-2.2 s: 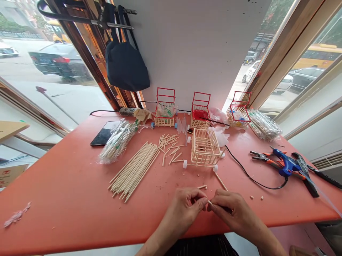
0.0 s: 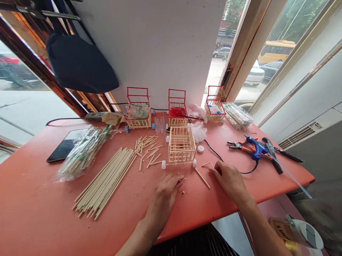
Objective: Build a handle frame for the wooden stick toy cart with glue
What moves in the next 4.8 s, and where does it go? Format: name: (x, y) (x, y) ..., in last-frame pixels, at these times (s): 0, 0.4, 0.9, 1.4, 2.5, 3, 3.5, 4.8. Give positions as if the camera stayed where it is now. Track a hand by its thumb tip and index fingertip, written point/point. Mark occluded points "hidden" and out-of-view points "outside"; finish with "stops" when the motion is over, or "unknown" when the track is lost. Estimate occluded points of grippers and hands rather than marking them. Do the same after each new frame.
blue hot glue gun: (258, 149) (258, 149) (258, 149) (259, 151) (247, 163) (212, 182) (210, 181) (209, 182)
short wooden stick: (185, 183) (186, 182) (198, 183) (198, 186) (178, 182) (177, 181) (177, 182) (174, 183)
left hand: (180, 181)/(186, 180) (187, 181)/(186, 186) (201, 181)/(196, 188) (200, 187)/(196, 192) (180, 182)/(178, 183) (179, 183)/(176, 184) (178, 183)/(176, 184) (175, 183)/(175, 185)
right hand: (212, 168)/(216, 173) (218, 171)/(218, 179) (278, 159)/(271, 162) (263, 153)/(259, 155) (237, 172)/(231, 165) (213, 194)/(208, 197) (211, 192)/(211, 201) (209, 192)/(209, 199)

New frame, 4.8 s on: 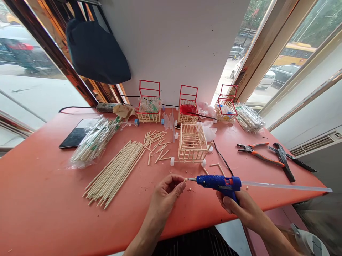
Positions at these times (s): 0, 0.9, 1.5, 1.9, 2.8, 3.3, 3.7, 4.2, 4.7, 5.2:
blue hot glue gun: (223, 184) (247, 168) (283, 156) (279, 155) (270, 154) stops
L-shaped wooden stick piece: (221, 170) (221, 170) (221, 170) (221, 170) (223, 173) (223, 158) (224, 137) (186, 143) stops
short wooden stick: (184, 181) (185, 181) (184, 182) (185, 183) (187, 182) (195, 171) (183, 154) (178, 159) (180, 161) (180, 163)
left hand: (186, 181)/(184, 183) (186, 181)/(187, 185) (185, 185)/(184, 185) (186, 185)/(185, 185) (191, 182)/(188, 184) (199, 173)/(194, 175) (186, 155)/(182, 156) (177, 159)/(176, 160) (179, 162)/(180, 161) (179, 163)/(180, 162)
right hand: (221, 194)/(219, 201) (246, 175)/(234, 178) (284, 148)/(277, 157) unknown

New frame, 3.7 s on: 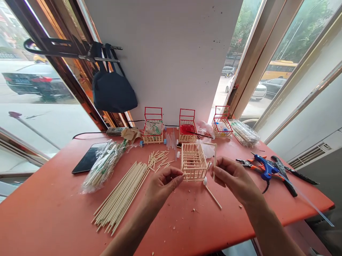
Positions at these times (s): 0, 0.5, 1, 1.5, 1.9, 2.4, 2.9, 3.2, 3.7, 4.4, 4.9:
L-shaped wooden stick piece: (215, 161) (185, 167) (186, 167) (185, 168) stops
short wooden stick: (183, 175) (179, 181) (181, 182) stops
left hand: (186, 177)/(182, 177) (178, 181)/(178, 182) (181, 183)/(181, 182) (181, 184)/(181, 183) (180, 185)/(180, 183) stops
right hand: (212, 167)/(212, 172) (184, 171)/(190, 177) (184, 173)/(189, 176) (183, 172)/(188, 176) (183, 172)/(187, 177) stops

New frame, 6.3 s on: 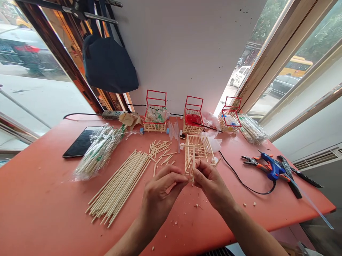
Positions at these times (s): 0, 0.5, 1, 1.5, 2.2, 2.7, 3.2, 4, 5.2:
short wooden stick: (189, 181) (189, 181) (189, 181) (189, 182) (190, 183) (190, 182) (190, 183) (191, 182) (183, 174)

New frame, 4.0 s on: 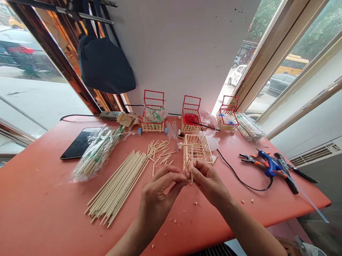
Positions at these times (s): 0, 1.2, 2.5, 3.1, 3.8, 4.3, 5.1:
L-shaped wooden stick piece: (192, 164) (197, 162) (208, 175) (205, 182) (202, 186) (202, 204) (209, 215)
short wooden stick: (189, 181) (181, 173) (191, 170) (187, 178) (187, 178) (189, 190) (197, 197)
straight wooden stick: hidden hidden hidden hidden hidden (213, 185) (208, 195)
left hand: (184, 179)/(188, 181) (186, 176)/(185, 174) (185, 173)/(187, 171) (192, 175)/(193, 176) (196, 179)/(194, 179) (194, 191)/(193, 192) (205, 197)/(203, 198)
right hand: (191, 168)/(190, 176) (194, 167)/(193, 172) (202, 177)/(200, 179) (198, 183)/(194, 183) (216, 178)/(212, 187) (215, 187)/(218, 189) (211, 197)/(210, 200)

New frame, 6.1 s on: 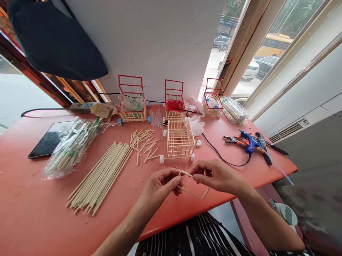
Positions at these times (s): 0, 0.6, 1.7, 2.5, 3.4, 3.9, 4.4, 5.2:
L-shaped wooden stick piece: (191, 193) (190, 191) (186, 187) (188, 179) (186, 179) (187, 180) (188, 181) (186, 186)
short wooden stick: (178, 176) (178, 175) (175, 173) (176, 171) (174, 174) (174, 174) (176, 176) (170, 189)
straight wooden stick: (189, 175) (187, 174) (197, 165) stops
left hand: (186, 176)/(186, 175) (182, 174)/(183, 174) (180, 171)/(180, 173) (177, 176)/(176, 176) (175, 178)/(174, 182) (176, 178)/(175, 179) (177, 183)/(175, 182) (168, 186)/(171, 188)
right hand: (193, 176)/(190, 179) (191, 177)/(188, 178) (200, 164)/(199, 165) (198, 177)/(201, 185) (197, 177)/(200, 187) (198, 177)/(202, 186) (197, 177)/(202, 185) (203, 188)/(199, 188)

